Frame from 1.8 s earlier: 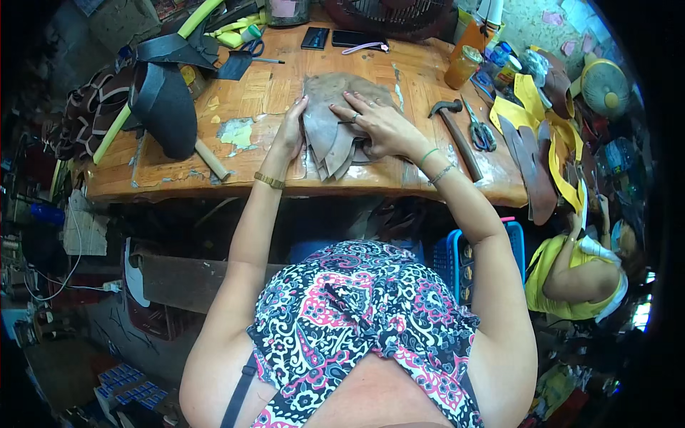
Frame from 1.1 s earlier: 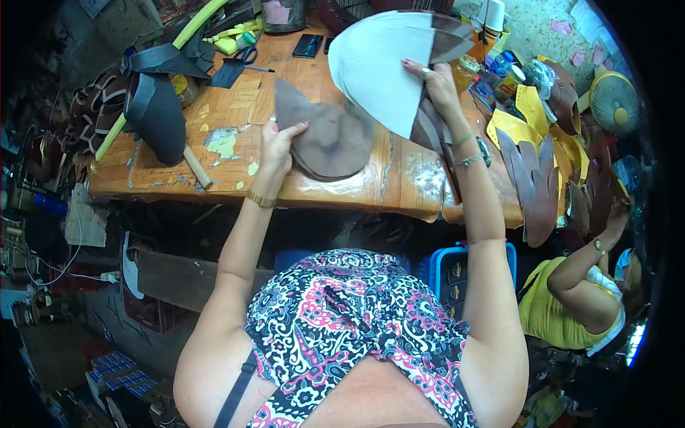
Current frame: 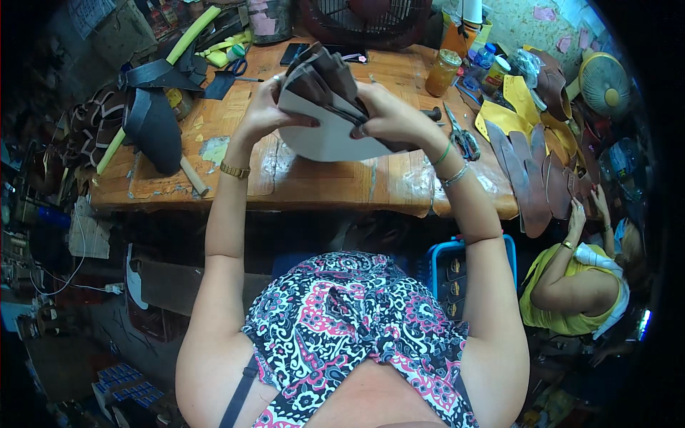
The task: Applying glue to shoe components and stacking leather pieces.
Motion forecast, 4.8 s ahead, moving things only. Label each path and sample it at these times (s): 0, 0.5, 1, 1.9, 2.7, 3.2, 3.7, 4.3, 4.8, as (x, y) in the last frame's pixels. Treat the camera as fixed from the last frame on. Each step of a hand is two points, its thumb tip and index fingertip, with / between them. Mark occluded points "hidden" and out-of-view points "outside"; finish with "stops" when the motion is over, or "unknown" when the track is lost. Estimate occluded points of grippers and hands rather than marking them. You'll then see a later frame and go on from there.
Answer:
stack of white-lined leather pieces: (334, 112) (304, 125) (295, 122) (294, 128) (320, 149) (322, 146) (323, 152) stops
glass jar of amber glue: (442, 73) (442, 73) (442, 73) (442, 73) (442, 73) (442, 73) (431, 67) (419, 108) (464, 131)
gold jar lid: (449, 58) (449, 58) (449, 58) (449, 58) (449, 58) (449, 58) (437, 50) (447, 94) (500, 131)
left hand: (314, 128)/(314, 85) (280, 143)/(265, 120) (276, 135)/(249, 102) (250, 112)/(247, 105) (303, 133)/(305, 121) (325, 123)/(310, 107) (332, 130)/(318, 84) (432, 150)/(438, 112) (447, 180)/(476, 152)
right hand: (351, 138)/(343, 103) (347, 159)/(367, 103) (316, 128)/(334, 77) (317, 98)/(335, 84) (425, 146)/(440, 119) (442, 123)/(460, 105) (428, 63)/(442, 47) (433, 106)/(448, 102) (478, 146)/(489, 130)

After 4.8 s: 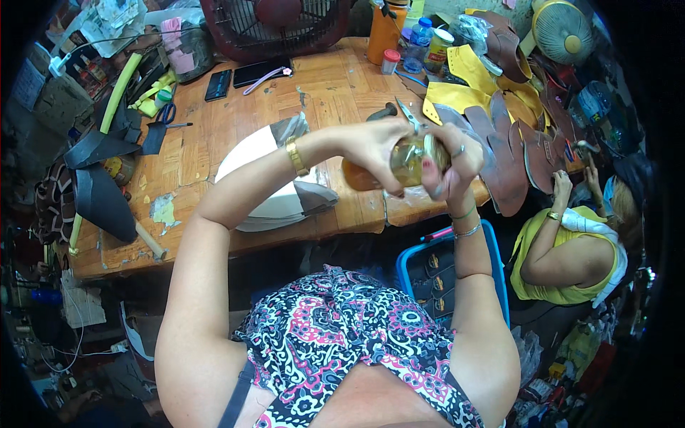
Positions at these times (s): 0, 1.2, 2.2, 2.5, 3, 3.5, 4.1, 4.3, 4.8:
glass jar of amber glue: (391, 166) (357, 96) (378, 99) (380, 98) (390, 91) stops
gold jar lid: (436, 154) (447, 166) hidden hidden (445, 166) stops
wooden-handled claw hammer: (382, 113) (397, 151) (405, 166) stops
left hand: (395, 194)/(421, 153) (378, 105)/(361, 70) (286, 103)/(279, 98) (273, 125)/(260, 127) (287, 141)/(272, 138) (290, 160)/(279, 133) (282, 130)/(280, 129) (269, 112)/(270, 116) (277, 130)/(275, 130)
right hand: (420, 153)/(429, 131) (416, 181)/(422, 170) (426, 123)/(428, 98) (376, 89)/(384, 53) (383, 81)/(401, 62) (387, 91)/(407, 68) (401, 85)/(408, 69) (376, 88)/(376, 70) (294, 173)/(271, 158)

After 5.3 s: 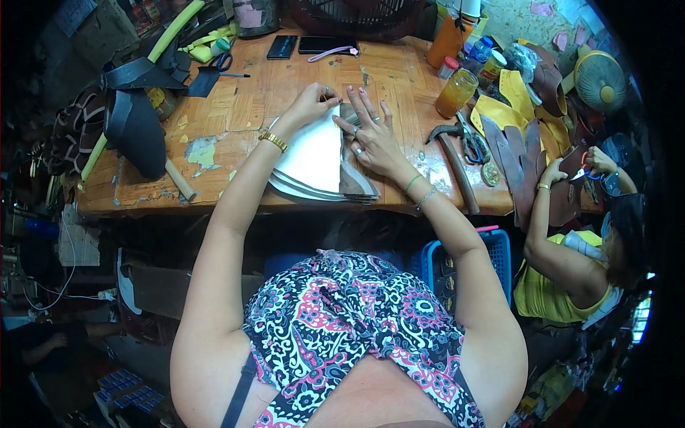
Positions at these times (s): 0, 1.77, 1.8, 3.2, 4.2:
left hand: (340, 100)/(336, 101) (336, 100)/(330, 102) (336, 100)/(330, 102) (321, 113)/(313, 102) (309, 107)/(304, 104)
right hand: (358, 142)/(334, 121) (473, 82)/(466, 76) (472, 83)/(466, 78) (355, 154)/(334, 129) (420, 135)/(392, 132)

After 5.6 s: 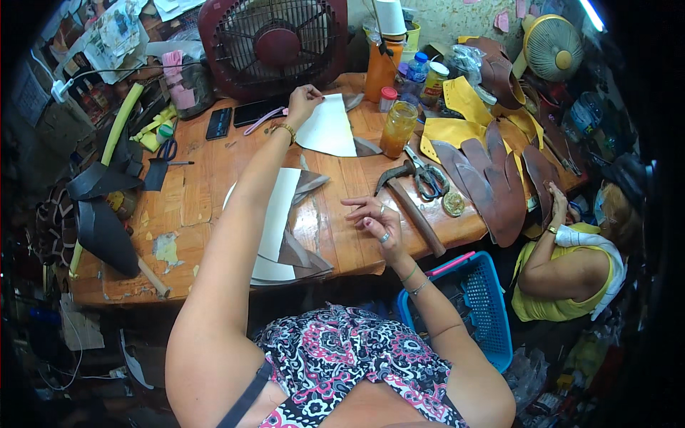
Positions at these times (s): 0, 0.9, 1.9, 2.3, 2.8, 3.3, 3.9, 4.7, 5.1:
white-lined leather shoe piece: (278, 214) (275, 211) (271, 229) (271, 229) (271, 229) (271, 229) (274, 227) (302, 134) (323, 124)
left hand: (323, 99)/(319, 97) (288, 170)/(281, 160) (271, 182)/(264, 171) (277, 186)/(268, 175) (276, 185)/(267, 174) (273, 182)/(266, 174) (275, 181)/(268, 172) (293, 91)/(297, 86) (318, 92)/(319, 89)
right hand: (366, 221)/(352, 218) (421, 110)/(410, 102) (336, 195)/(313, 183) (315, 212)/(287, 191) (317, 202)/(289, 189) (318, 230)/(294, 217) (321, 238)/(292, 225) (384, 201)/(375, 182) (374, 208)/(367, 191)

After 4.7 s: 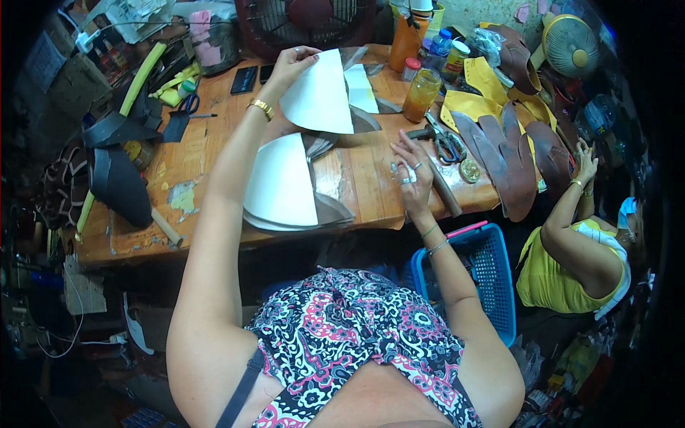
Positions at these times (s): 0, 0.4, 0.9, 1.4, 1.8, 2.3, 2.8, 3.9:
white-lined leather shoe piece: (324, 96) (344, 93) (345, 95) (350, 88) stops
left hand: (317, 57)/(321, 54) (340, 64)/(341, 61) (338, 66)/(338, 64) (333, 102)/(330, 94) (296, 143)/(288, 130) stops
right hand: (401, 165)/(394, 146) (390, 172)/(384, 154) (385, 177)/(380, 159) (447, 91)/(433, 75) (442, 75)/(436, 75) (420, 109)/(402, 93) (329, 171)/(306, 151) (330, 181)/(306, 169)

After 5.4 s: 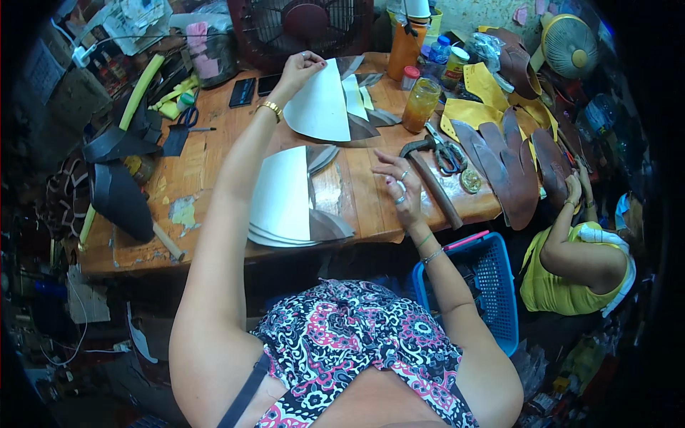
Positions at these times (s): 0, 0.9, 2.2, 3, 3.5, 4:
left hand: (324, 64)/(323, 63) (336, 75)/(331, 68) (297, 160)/(285, 151) (296, 159)/(285, 150) (290, 156)/(285, 149) (290, 154)/(283, 148)
right hand: (386, 181)/(376, 171) (372, 196)/(369, 182) (426, 117)/(408, 99) (333, 183)/(308, 166) (326, 181)/(309, 173) (335, 212)/(313, 202)

